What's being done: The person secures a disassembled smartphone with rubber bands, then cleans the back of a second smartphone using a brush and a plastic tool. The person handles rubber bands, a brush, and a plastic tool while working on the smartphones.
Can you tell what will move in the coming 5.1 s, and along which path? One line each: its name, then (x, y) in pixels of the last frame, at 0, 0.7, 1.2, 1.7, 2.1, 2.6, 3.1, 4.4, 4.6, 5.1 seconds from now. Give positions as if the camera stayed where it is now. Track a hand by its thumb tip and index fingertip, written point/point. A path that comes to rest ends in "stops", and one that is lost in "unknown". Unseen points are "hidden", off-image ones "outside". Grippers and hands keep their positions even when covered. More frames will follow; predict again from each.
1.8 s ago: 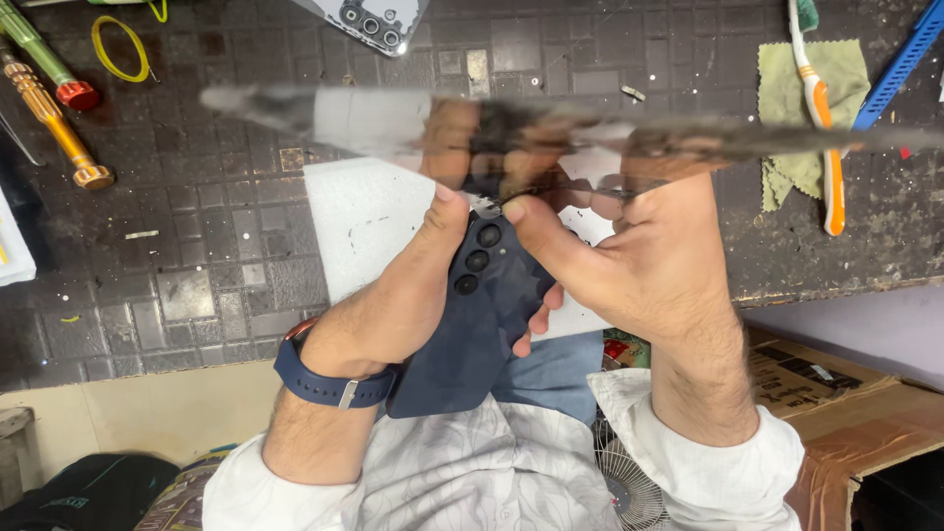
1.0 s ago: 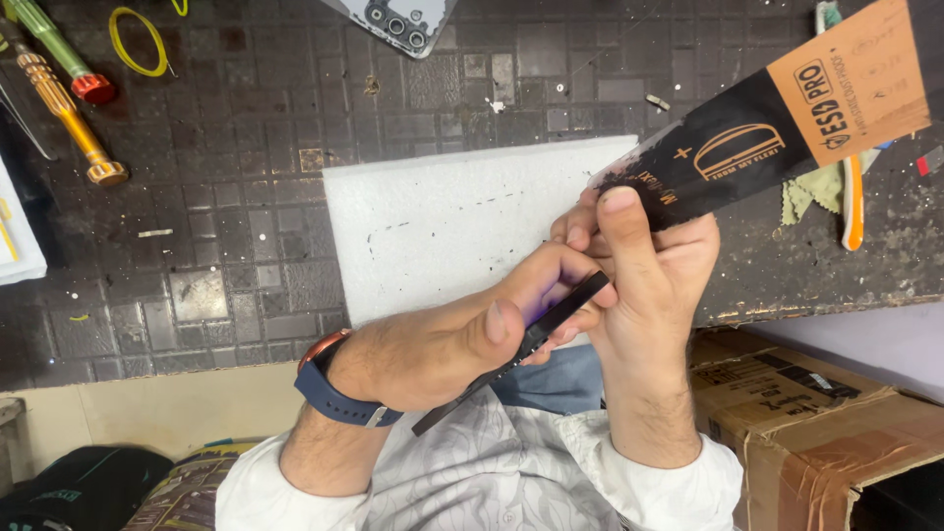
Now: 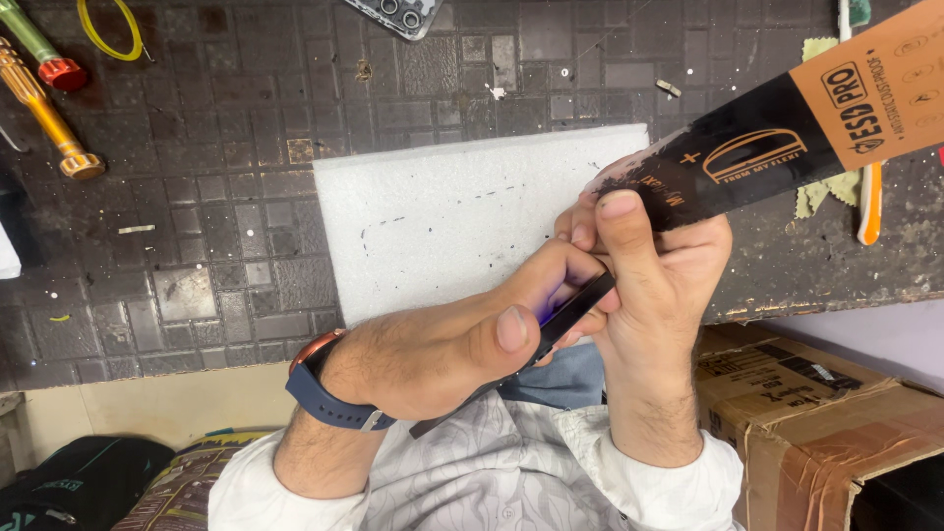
dark blue smartphone: (546, 330) (501, 316) (448, 289) (530, 339) (600, 377) (465, 280) (467, 262) (466, 216) (469, 203) (444, 188)
black and orange plastic card: (819, 118) (853, 148) (805, 118) (806, 86) (799, 84) (826, 83) (827, 89) (840, 131) (865, 134) (839, 120)
left hand: (502, 305)/(597, 314) (432, 186)/(576, 229) (255, 195)/(505, 212) (469, 325)/(607, 252) (555, 392)/(644, 274) (263, 180)/(451, 154) (306, 164)/(425, 143) (331, 183)/(438, 89) (549, 220)/(532, 137) (517, 221)/(520, 182)
right hand: (618, 189)/(604, 206) (639, 198)/(624, 203) (613, 201)/(612, 202) (618, 180)/(622, 185) (610, 178)/(609, 190) (632, 181)/(636, 175) (632, 181)/(629, 187) (634, 191)/(648, 184) (650, 190)/(654, 184) (633, 185)/(625, 183)

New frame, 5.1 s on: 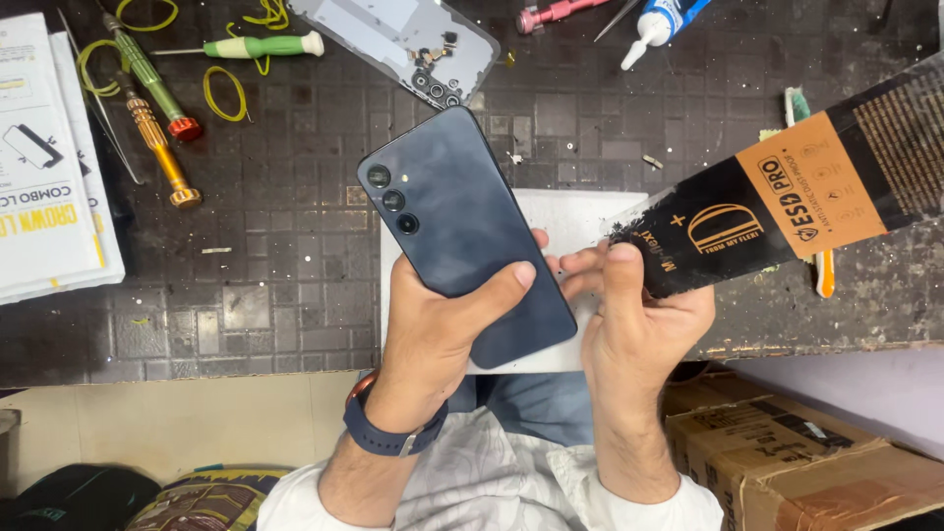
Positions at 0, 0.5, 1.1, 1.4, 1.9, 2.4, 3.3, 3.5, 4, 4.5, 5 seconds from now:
dark blue smartphone: (465, 236) (462, 233) (465, 236) (468, 238) (487, 233) (540, 226) (572, 264) (572, 267) (533, 254) (516, 244) (510, 242)
black and orange plastic card: (789, 199) (757, 261) (729, 283) (728, 271) (707, 253) (670, 234) (711, 229) (708, 229) (713, 237) (722, 235) (733, 237)
left hand: (526, 267)/(529, 235) (525, 268)/(527, 229) (531, 274)/(534, 237) (534, 277)/(541, 243) (544, 279)/(550, 246) (566, 267)/(553, 222) (592, 295)/(576, 254) (586, 289)/(573, 255) (514, 240)/(538, 221) (492, 239)/(522, 221) (483, 235)/(517, 213)
right hand: (625, 242)/(618, 240) (603, 301)/(611, 292) (583, 316)/(601, 304) (583, 314)/(601, 303) (581, 308)/(597, 295) (568, 296)/(581, 278) (604, 308)/(624, 276) (603, 311)/(621, 279) (614, 314)/(627, 270) (622, 307)/(628, 261) (629, 305)/(641, 258)

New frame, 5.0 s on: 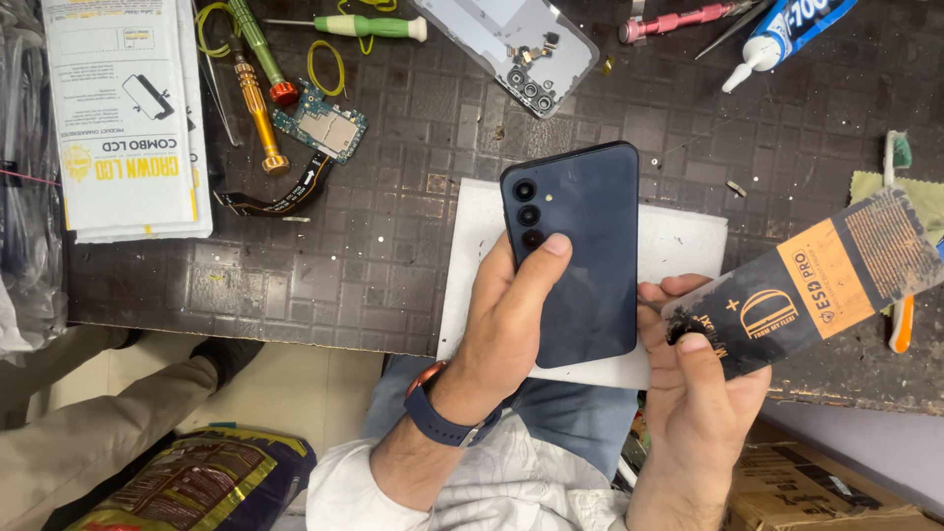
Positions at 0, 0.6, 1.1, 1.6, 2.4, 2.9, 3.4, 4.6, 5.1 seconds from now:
dark blue smartphone: (581, 254) (583, 258) (569, 259) (549, 261) (527, 269) (831, 429) (677, 362) (615, 334) (591, 317)
black and orange plastic card: (814, 280) (826, 289) (880, 333) (910, 333) (785, 180) stops
green cleaning cloth: (917, 199) (917, 199) (917, 199) (917, 199) (917, 199) (917, 199) (917, 199) outside outside
left hand: (557, 243)/(591, 226) (560, 239)/(596, 220) (553, 237)/(600, 207) (536, 251)/(590, 217) (478, 242)/(551, 222) (638, 406)/(687, 394) (647, 394)/(711, 354) (577, 212)/(685, 245) (527, 213)/(639, 204)
right hand: (689, 332)/(706, 287) (683, 331)/(704, 291) (722, 338)/(706, 295) (756, 367)/(742, 291) (609, 380)/(645, 340) outside outside outside outside

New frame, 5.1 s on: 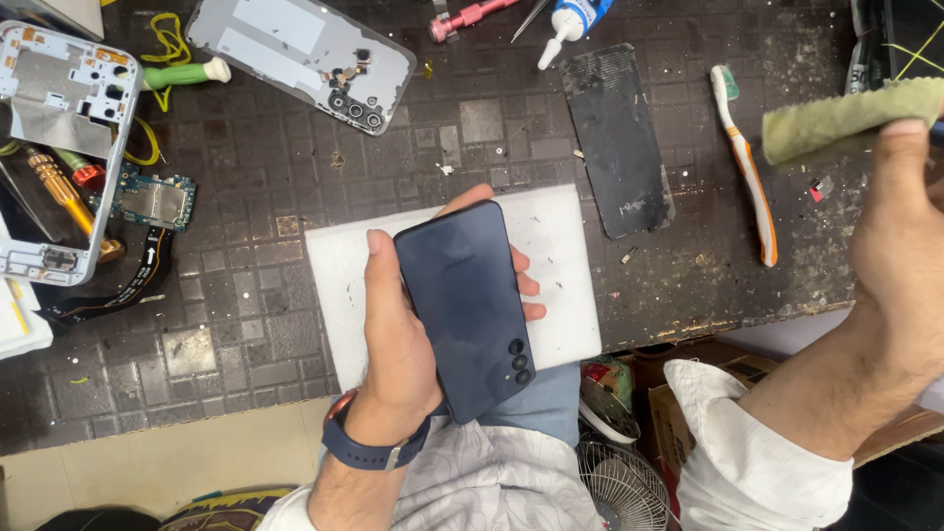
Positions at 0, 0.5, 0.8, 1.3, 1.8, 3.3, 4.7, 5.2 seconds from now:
dark blue smartphone: (465, 310) (476, 305) (482, 309) (496, 321) (494, 329) stops
blue utility knife: (937, 133) (912, 131) (796, 228) (702, 219) (703, 270) (690, 342) (685, 204) (610, 142)
green cleaning cloth: (848, 121) (731, 136) stops
left hand: (373, 230)/(487, 191) (389, 212)/(510, 190) (406, 209)/(522, 197) (445, 227)/(551, 239) (446, 228)/(554, 245) (453, 235)/(555, 256) (449, 238)/(547, 302) (444, 237)/(549, 294)
right hand: (911, 134)/(881, 129) (939, 181)/(927, 163) (728, 214)/(752, 207) (662, 218)/(657, 190) (583, 245)/(608, 226) (521, 245)/(543, 250) (534, 252)/(541, 242) (534, 235)/(526, 243)

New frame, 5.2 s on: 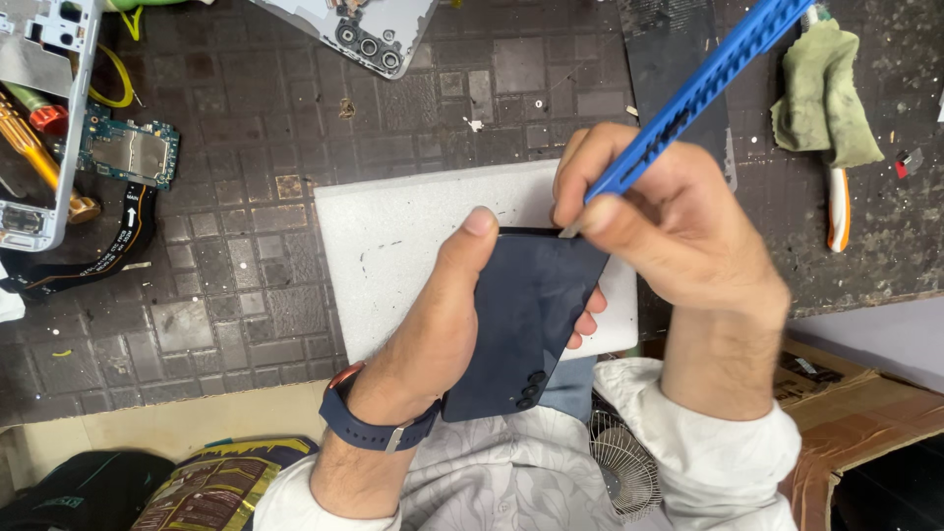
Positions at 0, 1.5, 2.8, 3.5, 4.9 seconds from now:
dark blue smartphone: (524, 317) (635, 340) (574, 361) (579, 362) (594, 357)
blue utility knife: (693, 96) hidden hidden outside hidden
left hand: (473, 207)/(589, 277) (670, 447)/(689, 320) (579, 350)/(584, 391) (577, 353)/(594, 395) (595, 327)/(595, 389)
right hand: (587, 212)/(571, 219) (775, 472)/(865, 327) (676, 427)/(735, 367) (631, 433)/(691, 440) (744, 414)/(761, 355)

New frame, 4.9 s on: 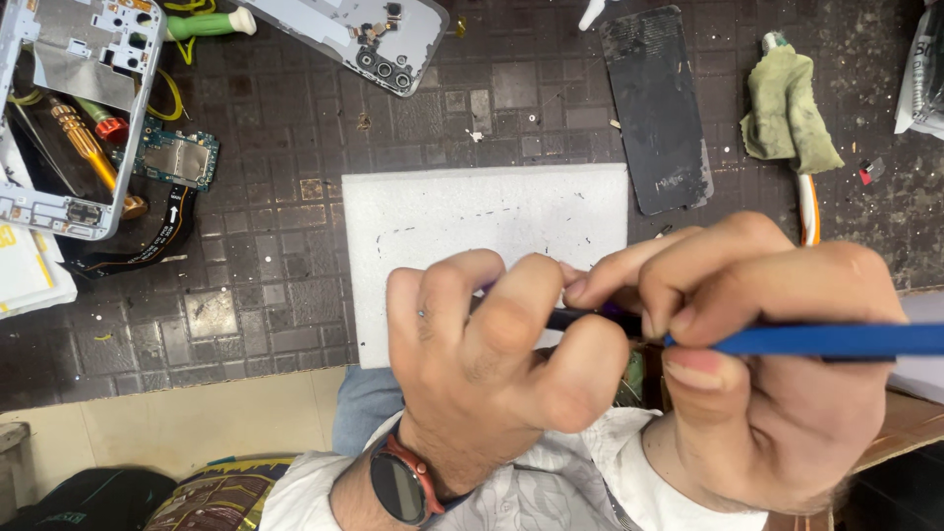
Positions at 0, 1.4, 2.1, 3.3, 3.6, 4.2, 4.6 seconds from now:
dark blue smartphone: (575, 319) (571, 329) (571, 322) (552, 297) (549, 294) (553, 286) (549, 284)
black and orange plastic card: (658, 111) (658, 111) (658, 111) (658, 111) (654, 120) (695, 108) (876, 266)
blue utility knife: (826, 341) (743, 438) (765, 441) (836, 65) stops
left hand: (580, 303)/(578, 350) (580, 319)/(572, 352) (573, 278)/(591, 347) (624, 296)/(583, 302) (633, 302)/(587, 305) (631, 280)/(598, 292) (626, 280)/(600, 288)
right hand: (687, 340)/(710, 306) (621, 391)/(695, 372) (623, 387)/(686, 354) (628, 188)/(745, 127) (632, 201)/(725, 140) (658, 178)/(717, 146) (799, 286)/(772, 273)

